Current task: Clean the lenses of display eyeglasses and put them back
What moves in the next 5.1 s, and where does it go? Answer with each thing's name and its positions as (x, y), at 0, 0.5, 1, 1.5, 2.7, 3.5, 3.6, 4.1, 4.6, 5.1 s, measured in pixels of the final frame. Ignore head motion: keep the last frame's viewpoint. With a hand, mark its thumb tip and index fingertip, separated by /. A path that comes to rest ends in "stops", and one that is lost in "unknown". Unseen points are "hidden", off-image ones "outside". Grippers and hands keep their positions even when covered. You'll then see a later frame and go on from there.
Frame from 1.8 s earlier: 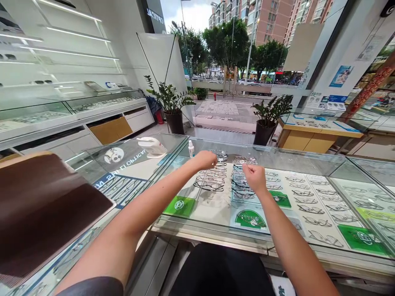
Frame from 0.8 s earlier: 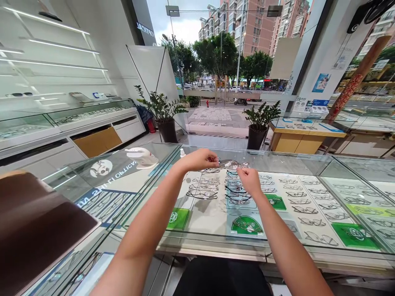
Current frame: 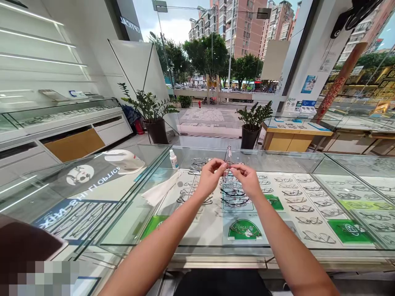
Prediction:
left hand: (227, 164)/(225, 167) (229, 166)/(227, 168) (225, 165)/(224, 169) (226, 166)/(224, 168) (219, 159)/(217, 162) (229, 168)/(229, 170) (228, 167)/(228, 169) (179, 152)/(157, 145) (179, 159)/(167, 153) (181, 152)/(179, 151)
right hand: (231, 169)/(229, 168) (232, 169)/(233, 170) (251, 159)/(251, 155) (232, 173)/(226, 162) (236, 172)/(238, 182) (226, 175)/(224, 168) (227, 174)/(225, 166) (230, 172)/(227, 165) stops

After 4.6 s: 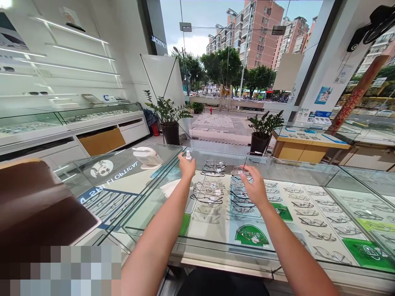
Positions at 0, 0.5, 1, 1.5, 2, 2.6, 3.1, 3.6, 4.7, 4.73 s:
thin metal-framed eyeglasses: (241, 172) (242, 172) (232, 168) (228, 171) (228, 172) (229, 174) (237, 169) (238, 168) (244, 166) (244, 166)
small white spray bottle: (188, 159) (192, 153) (216, 161) (222, 165) (222, 164) (215, 160) (224, 166) (225, 168) (185, 158) (185, 158)
left hand: (194, 160)/(184, 153) (197, 153)/(195, 152) (211, 146)/(218, 166) (224, 156)/(225, 170) (225, 156)/(224, 169) (211, 147)/(219, 165) (231, 162)/(227, 170) (233, 167)/(228, 173) (189, 161)/(187, 159) (189, 161)/(187, 159)
right hand: (242, 173)/(240, 167) (242, 174)/(239, 168) (232, 167)/(229, 169) (229, 173)/(225, 175) (229, 174)/(224, 176) (232, 172)/(228, 174) (238, 165)/(235, 167) (240, 165)/(236, 165) (244, 163)/(238, 164) (244, 163)/(239, 164)

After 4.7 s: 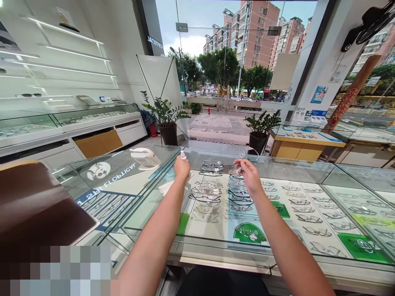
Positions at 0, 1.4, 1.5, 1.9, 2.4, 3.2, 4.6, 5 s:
cream cleaning cloth: (166, 187) (166, 187) (166, 187) (185, 176) (186, 170) (228, 177) (230, 183) (231, 183)
left hand: (187, 161)/(185, 159) (185, 183)/(184, 181) (188, 185)/(185, 180) (182, 176)/(183, 179) (195, 156)/(194, 161) (232, 163)/(234, 164) (235, 171)/(235, 172) (236, 171)/(236, 174)

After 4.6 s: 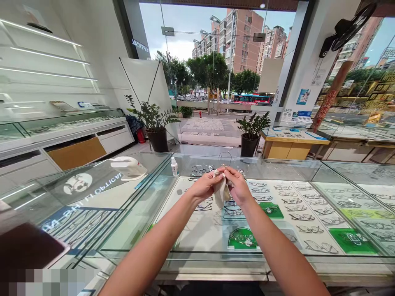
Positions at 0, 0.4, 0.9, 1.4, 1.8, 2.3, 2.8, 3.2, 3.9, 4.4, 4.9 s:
cream cleaning cloth: (221, 189) (222, 188) (219, 187) (220, 182) (219, 184) (217, 185) (214, 187) (213, 186) (209, 179) (207, 180) (207, 181)
left hand: (224, 176)/(225, 177) (226, 176)/(227, 179) (227, 173)/(228, 168) (228, 175)/(228, 171) (227, 176)/(230, 175) (228, 178)/(229, 176) (225, 176)/(229, 175) (224, 171)/(229, 173) (213, 162)/(213, 172) (211, 162)/(214, 173) (220, 171)/(217, 173)
right hand: (225, 171)/(220, 171) (226, 171)/(221, 171) (224, 170)/(219, 170) (227, 168)/(223, 169) (229, 167)/(225, 169) (228, 168)/(224, 168) (227, 169)/(223, 169) (226, 169)/(221, 168) (231, 166)/(226, 169) (218, 175)/(216, 178) (215, 179)/(213, 183)

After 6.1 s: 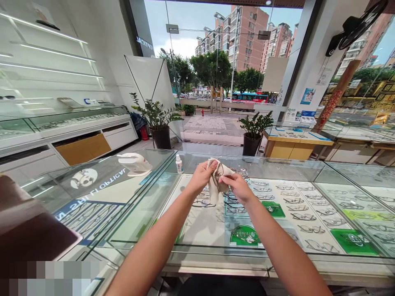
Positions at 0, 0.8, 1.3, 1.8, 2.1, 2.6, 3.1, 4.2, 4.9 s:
thin metal-framed eyeglasses: (222, 173) (222, 175) (232, 168) (234, 169) (236, 168) (228, 172) (231, 175) (240, 131) (241, 128)
cream cleaning cloth: (217, 178) (220, 177) (177, 154) (150, 200) (156, 194) stops
left hand: (219, 162)/(219, 172) (220, 162)/(218, 172) (180, 146)/(185, 152) (181, 181)/(179, 180) (180, 175)/(176, 173) (226, 176)/(227, 156) (233, 183)/(232, 169) (235, 140)/(222, 123) (237, 137)/(228, 119)
right hand: (221, 177)/(220, 183) (217, 178)/(215, 183) (232, 168)/(230, 173) (238, 164)/(235, 169) (238, 164)/(236, 169) (232, 173)/(232, 180) (237, 180)/(240, 188) (252, 141)/(257, 122) (258, 138)/(258, 121)

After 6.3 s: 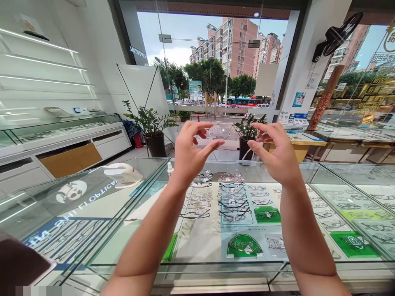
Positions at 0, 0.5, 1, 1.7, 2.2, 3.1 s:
thin metal-framed eyeglasses: (231, 132) (232, 133) (229, 133) (230, 133) (226, 131) (212, 169)
left hand: (224, 141)/(214, 127) (227, 143)/(214, 127) (221, 142)/(213, 128) (225, 143)/(213, 127) (222, 141)/(210, 124) (206, 174)/(195, 163)
right hand: (250, 142)/(251, 125) (250, 142)/(250, 125) (249, 142)/(250, 126) (249, 142)/(248, 126) (243, 140)/(243, 122) (234, 168)/(231, 162)

